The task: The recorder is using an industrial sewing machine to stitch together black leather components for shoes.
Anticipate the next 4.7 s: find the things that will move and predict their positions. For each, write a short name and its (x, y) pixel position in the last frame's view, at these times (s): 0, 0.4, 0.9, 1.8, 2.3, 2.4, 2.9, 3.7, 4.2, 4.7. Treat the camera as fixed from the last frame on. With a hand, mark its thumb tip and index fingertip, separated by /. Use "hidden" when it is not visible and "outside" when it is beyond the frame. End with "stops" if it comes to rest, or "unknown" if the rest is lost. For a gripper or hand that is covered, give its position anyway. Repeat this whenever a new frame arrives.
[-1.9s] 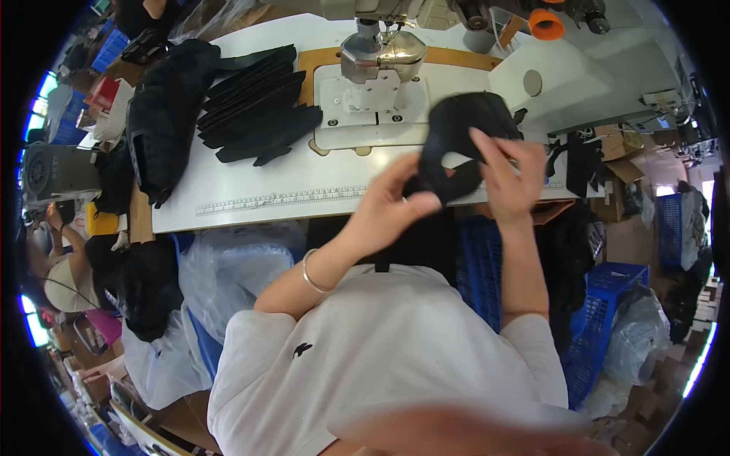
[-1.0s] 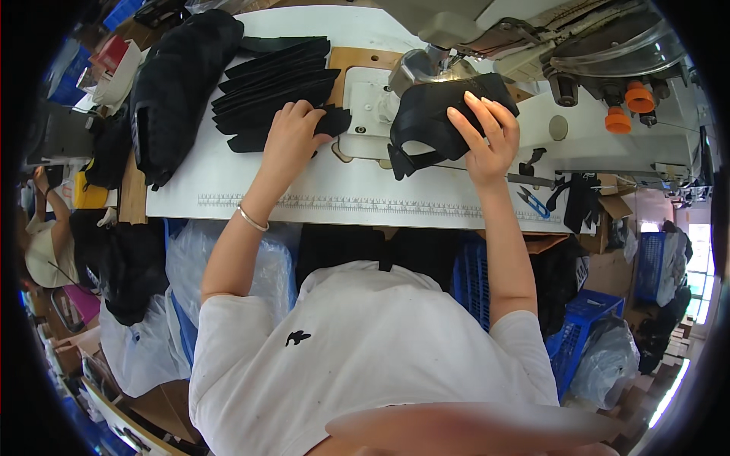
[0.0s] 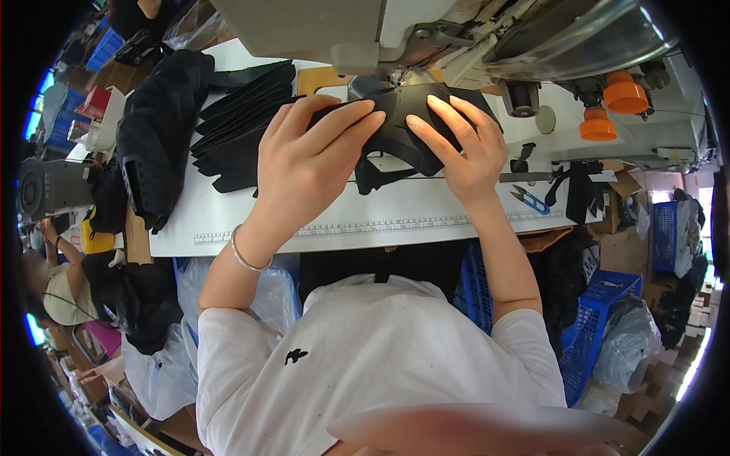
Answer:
black shoe upper with cut-out opening: (417, 123) (418, 123) (418, 121) (415, 119) (418, 118) (416, 116) (422, 109) (421, 100) (419, 102) (415, 103)
flat black leather panel: (336, 121) (340, 116) (344, 111) (350, 101) (352, 97) (350, 96) (371, 90) (367, 89) (372, 93) (382, 133)
left hand: (351, 138)/(371, 114) (357, 134)/(376, 112) (355, 131)/(377, 108) (359, 122)/(379, 101) (361, 123)/(376, 104) (362, 122)/(378, 103) (374, 113)/(372, 106) (370, 116)/(373, 105) (379, 108)/(377, 104) (384, 105)/(382, 102)
right hand: (425, 137)/(408, 120) (425, 138)/(406, 122) (426, 137)/(409, 118) (427, 135)/(408, 110) (432, 129)/(415, 107) (431, 129)/(414, 107) (415, 140)/(402, 121) (416, 136)/(403, 119) (425, 126)/(409, 112) (432, 120)/(412, 100)

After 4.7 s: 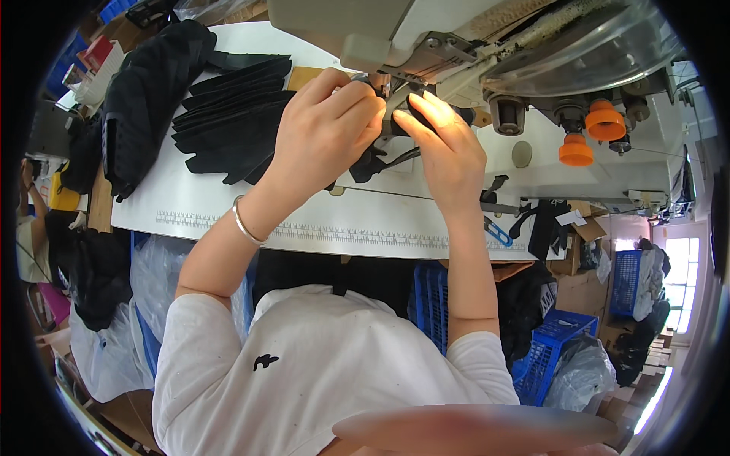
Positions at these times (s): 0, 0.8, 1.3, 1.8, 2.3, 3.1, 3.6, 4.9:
black shoe upper with cut-out opening: (401, 117) (405, 123) (401, 134) (398, 130) (402, 127) (407, 122) stops
flat black leather panel: (367, 137) (345, 160) (338, 174) (337, 172) (345, 173) (355, 167) (352, 162) (362, 113)
left hand: (372, 114)/(371, 110) (337, 139)/(368, 111) (345, 149)/(366, 141) (346, 152)/(365, 144) (350, 154)/(364, 147) (356, 149)/(371, 138) (358, 135)/(371, 125) (364, 148)/(388, 113)
right hand: (415, 137)/(400, 114) (409, 152)/(421, 115) (376, 177)/(401, 120) (377, 177)/(399, 121) (378, 185)/(398, 136) (388, 171)/(407, 129) (392, 156)/(408, 117) (397, 137)/(415, 102)

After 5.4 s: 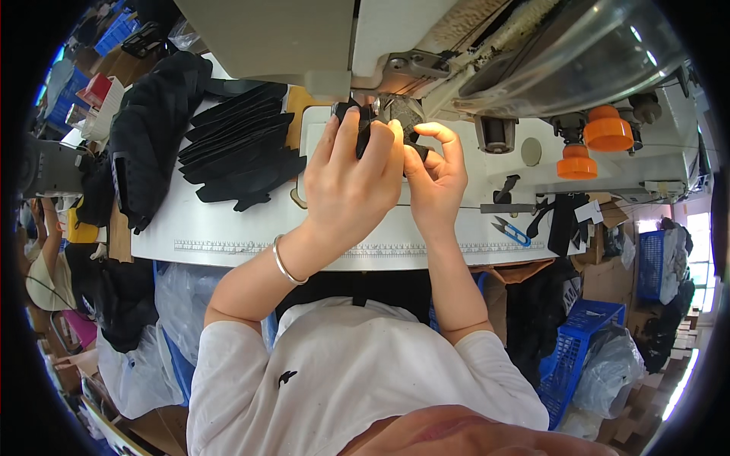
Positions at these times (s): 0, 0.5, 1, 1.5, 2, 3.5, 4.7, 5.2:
black shoe upper with cut-out opening: (406, 119) (403, 115) (405, 116) (404, 118) (406, 116) (405, 109) (405, 130) (398, 138)
flat black leather panel: (359, 131) (343, 134) (343, 137) (344, 137) (336, 136) (329, 131) (319, 102) (356, 105)
left hand: (380, 155)/(382, 137) (381, 167)/(382, 141) (384, 163)/(386, 136) (386, 156)/(389, 137) (383, 150)/(381, 134) (381, 145)/(382, 135) (365, 150)/(368, 132) (349, 145)/(371, 124)
right hand: (401, 150)/(415, 127) (401, 150)/(407, 118) (408, 146)/(421, 121) (411, 147)/(419, 123) (406, 147)/(417, 131) (426, 115)/(431, 89) (445, 130)/(428, 110) (445, 155)/(411, 116)

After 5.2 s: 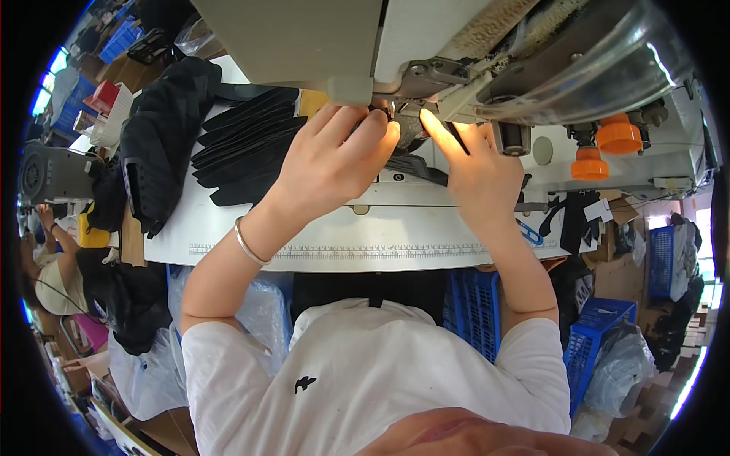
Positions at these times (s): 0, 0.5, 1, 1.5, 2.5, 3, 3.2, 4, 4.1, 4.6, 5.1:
black shoe upper with cut-out opening: (413, 139) (419, 146) (421, 148) (413, 142) (387, 169) (376, 183) (376, 185) (406, 162) stops
flat black leather panel: (371, 107) (361, 110) (359, 117) (357, 118) (371, 109) (368, 105) (371, 103) (341, 99) (315, 93) (317, 99) (319, 102)
left hand: (365, 147)/(386, 126) (380, 154)/(382, 145) (381, 160)/(397, 137) (376, 153)/(381, 133) (356, 141)/(380, 120) (358, 134)/(375, 115) (358, 133)/(374, 116) (352, 132)/(364, 119) (361, 141)/(375, 127) (363, 146)/(373, 130) (366, 148)/(376, 132)
right hand: (459, 155)/(424, 117) (456, 159)/(426, 118) (456, 156)/(427, 118) (455, 164)/(427, 126) (437, 176)/(420, 133) (430, 161)/(422, 126) (435, 157)/(419, 121) (443, 129)/(442, 115) (439, 124)/(446, 111) (433, 116)/(443, 104) (424, 115)/(434, 103)

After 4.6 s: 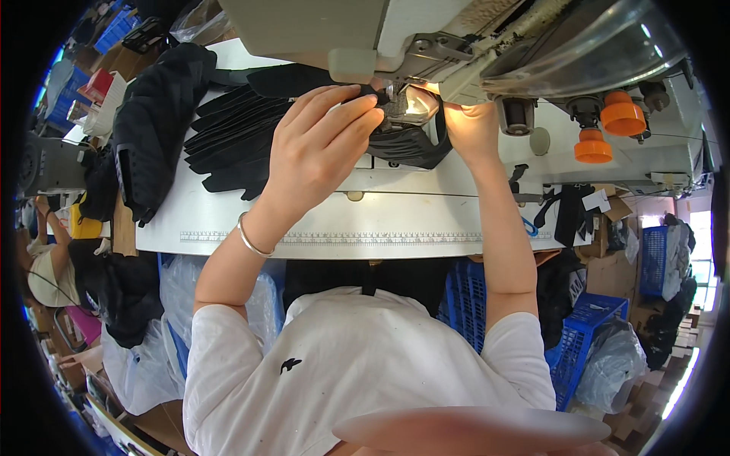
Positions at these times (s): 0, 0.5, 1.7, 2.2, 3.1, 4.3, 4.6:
black shoe upper with cut-out opening: (405, 144) (406, 145) (408, 138) (407, 140) (407, 120) (408, 128) (407, 128)
flat black leather panel: (314, 82) (316, 85) (315, 91) (312, 91) (371, 150) (379, 158) (381, 158)
left hand: (359, 130)/(370, 113) (362, 132)/(373, 116) (366, 126)/(376, 110) (365, 126)/(374, 110) (366, 143)/(389, 124) (374, 140)/(390, 121) (371, 145)/(393, 124)
right hand: (430, 103)/(440, 92) (421, 103)/(431, 91) (421, 94)/(437, 70) (422, 94)/(432, 78) (414, 136)/(416, 108) (412, 133)/(412, 104) (412, 134)/(409, 104)

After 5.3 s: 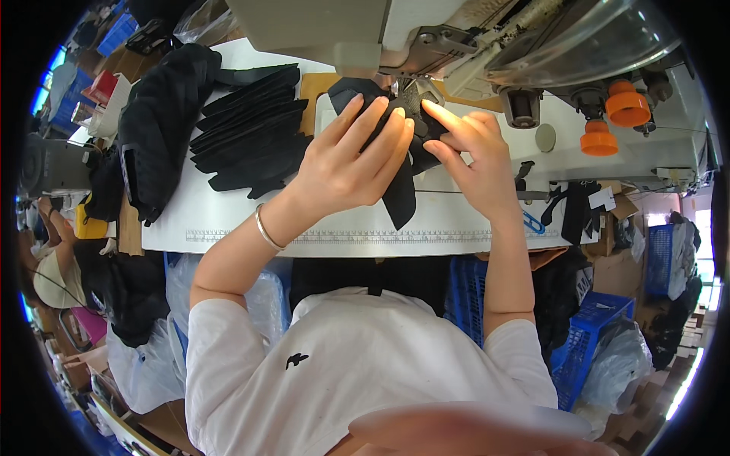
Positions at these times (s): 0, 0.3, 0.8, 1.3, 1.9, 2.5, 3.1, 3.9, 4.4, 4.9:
black shoe upper with cut-out opening: (422, 131) (421, 133) (420, 130) (418, 127) (414, 124) (405, 123) (419, 110) stops
flat black leather panel: (382, 142) (381, 142) (380, 145) (377, 144) (370, 136) (360, 135) (364, 97) stops
left hand: (385, 146)/(404, 125) (383, 146)/(403, 125) (380, 140)/(393, 120) (376, 136)/(388, 122) (369, 129)/(390, 117) (357, 134)/(387, 109) (386, 138)/(396, 111) (375, 132)/(393, 108) (374, 131)/(394, 108) (375, 137)/(393, 112)
right hand: (426, 146)/(423, 103) (421, 149)/(422, 104) (415, 149)/(421, 103) (405, 146)/(419, 104) (405, 143)/(421, 103) (396, 139)/(417, 103) (395, 142)/(418, 103) (387, 140)/(426, 99) (381, 143)/(420, 101) (393, 147)/(423, 103)

